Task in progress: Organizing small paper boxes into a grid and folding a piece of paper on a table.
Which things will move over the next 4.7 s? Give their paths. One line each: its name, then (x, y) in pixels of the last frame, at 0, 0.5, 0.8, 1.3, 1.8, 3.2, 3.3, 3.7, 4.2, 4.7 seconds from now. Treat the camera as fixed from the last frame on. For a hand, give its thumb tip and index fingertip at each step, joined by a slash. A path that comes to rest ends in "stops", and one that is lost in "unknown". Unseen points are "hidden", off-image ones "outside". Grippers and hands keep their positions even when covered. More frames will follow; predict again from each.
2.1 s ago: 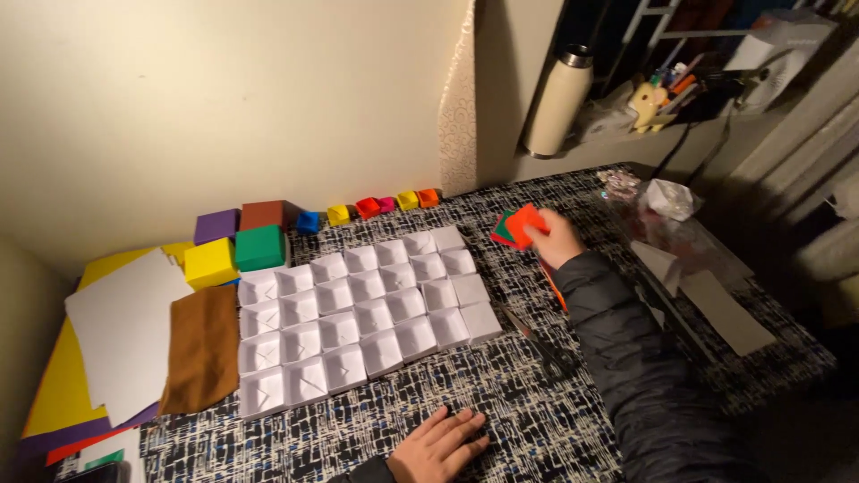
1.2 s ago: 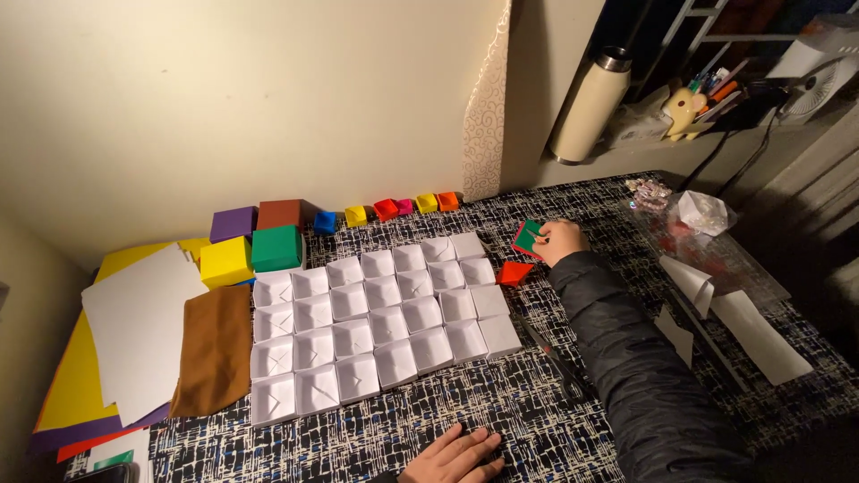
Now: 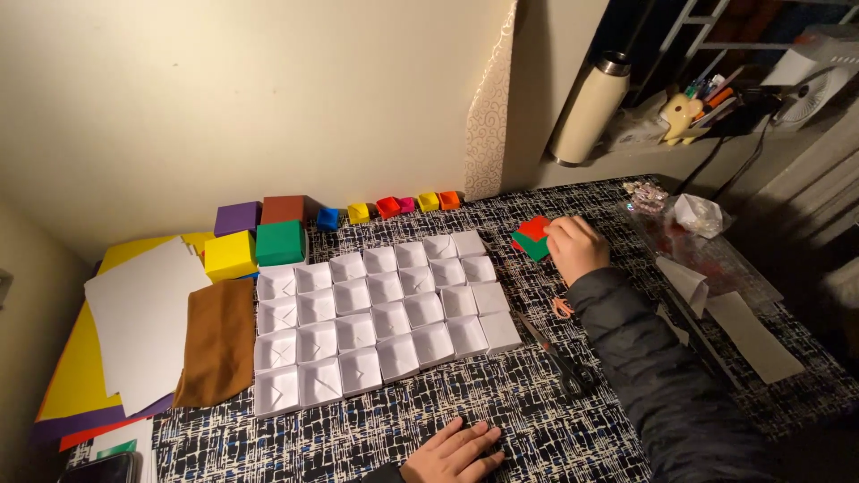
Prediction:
right hand: (555, 229)/(547, 230) (548, 250)/(535, 242) (531, 256)/(531, 248) (534, 246)/(536, 227) (525, 250)/(524, 237) (529, 256)/(527, 226) (529, 257)/(527, 228) (534, 243)/(528, 222) (541, 237)/(528, 220) (516, 263)/(526, 229)

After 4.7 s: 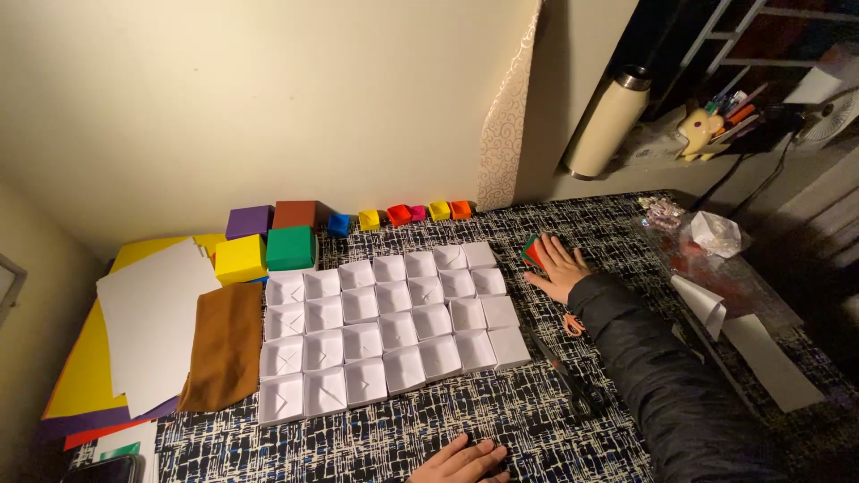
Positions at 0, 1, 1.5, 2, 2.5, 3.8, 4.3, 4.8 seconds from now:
small pink scissors: (572, 325) (577, 322) (574, 322) (577, 320) (572, 316) (548, 259) (538, 275) (538, 275)
stack of purple, red and yellow paper triangles: (595, 316) (595, 316) (595, 316) (595, 316) (595, 316) (595, 316) (595, 316) (612, 326)
right hand: (525, 275)/(537, 240) (569, 329)/(576, 329) (563, 329)/(574, 336) (562, 324)/(571, 326) (560, 317)/(563, 319) (542, 251)/(551, 252) (597, 267)/(602, 270) (585, 335)/(593, 301)

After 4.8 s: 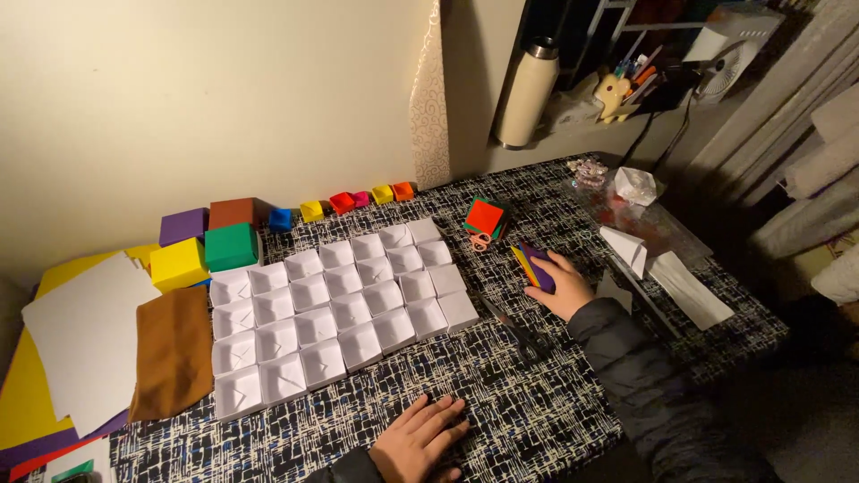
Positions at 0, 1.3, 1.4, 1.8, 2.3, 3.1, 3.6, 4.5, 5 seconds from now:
left hand: (462, 475)/(469, 420) (368, 416)/(374, 364) (347, 405)/(364, 382) (341, 392)/(352, 378) (298, 400)/(245, 344) (295, 397)/(215, 344) (296, 397)/(220, 344) (256, 377)/(206, 349) (260, 376)/(209, 350)
right hand: (527, 289)/(532, 258) (422, 359)/(397, 340) (421, 358)/(390, 357) (424, 358)/(392, 356) (445, 309)/(438, 274) (458, 301)/(454, 270) (458, 301)/(454, 271) (487, 279)/(483, 260) (469, 292)/(464, 267)

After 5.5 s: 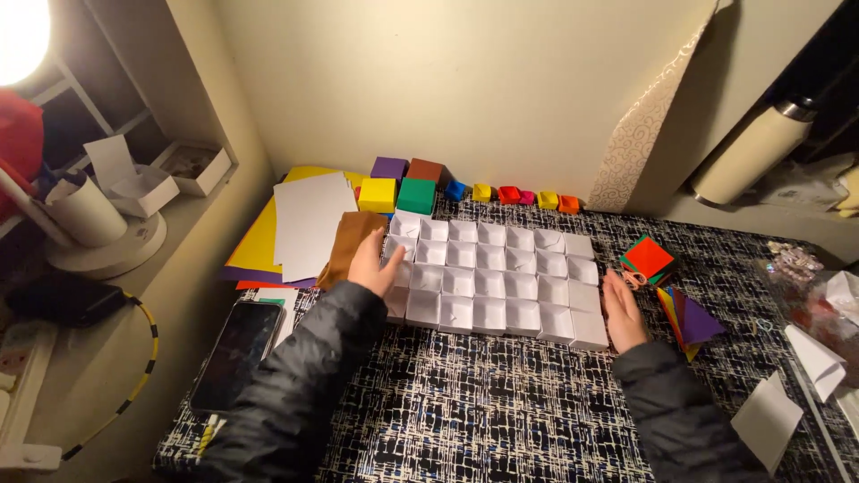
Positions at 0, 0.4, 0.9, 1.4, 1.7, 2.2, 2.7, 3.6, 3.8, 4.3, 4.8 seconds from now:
left hand: (405, 250)/(381, 228) (363, 226)/(382, 219) (360, 228)/(386, 217) (360, 228)/(385, 217) (361, 230)/(386, 218) (405, 249)/(390, 217) (493, 343)/(508, 311) (499, 352)/(523, 321) (497, 349)/(522, 318) (525, 390)/(545, 331) (538, 394)/(559, 318)
right hand: (608, 289)/(609, 271) (600, 267)/(600, 251) (599, 271)/(596, 256) (598, 268)/(597, 253) (597, 268)/(593, 252) (590, 281)/(590, 252) (548, 304)/(554, 270) (540, 310)/(532, 277) (535, 316)/(530, 278) (523, 341)/(530, 270) (510, 312)/(500, 278)

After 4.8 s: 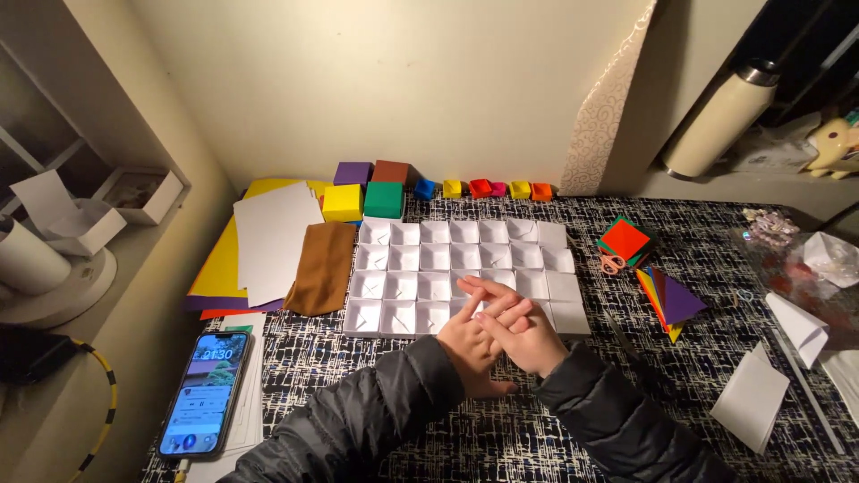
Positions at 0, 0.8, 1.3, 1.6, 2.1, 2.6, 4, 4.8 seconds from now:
left hand: (518, 394)/(531, 315) (498, 333)/(514, 306) (470, 315)/(456, 243) (448, 312)/(454, 339) (493, 363)/(529, 371) (483, 328)/(512, 336) (457, 304)/(445, 315) (444, 298)/(444, 304)
right hand: (480, 315)/(466, 281) (440, 369)/(449, 309) (508, 309)/(484, 294) (526, 333)/(523, 350) (482, 406)/(479, 429) (482, 343)/(473, 392) (537, 293)/(554, 339) (506, 312)/(507, 321)

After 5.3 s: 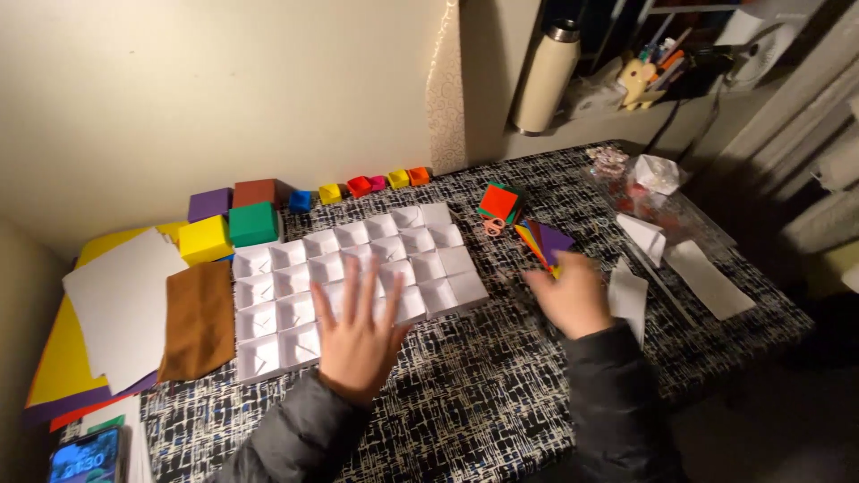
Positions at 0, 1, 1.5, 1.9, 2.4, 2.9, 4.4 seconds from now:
flat folded white paper: (628, 298) (611, 292) (520, 301) (408, 314) (400, 328) (412, 334) (402, 325)
cone-shaped folded white paper: (643, 237) (643, 237) (643, 237) (643, 237) (643, 237) (643, 237) (503, 202)
left hand: (411, 319)/(401, 268) (463, 424)/(470, 358) (447, 366)/(431, 313) (419, 336)/(400, 290) (412, 342)/(398, 303) (409, 343)/(402, 332) (402, 337)/(393, 343)
right hand: (529, 274)/(553, 258) (602, 296)/(626, 276) (510, 304)/(508, 291) (393, 327)/(391, 305) (390, 339)/(390, 336) (399, 340)/(395, 336) (524, 244)/(512, 234)

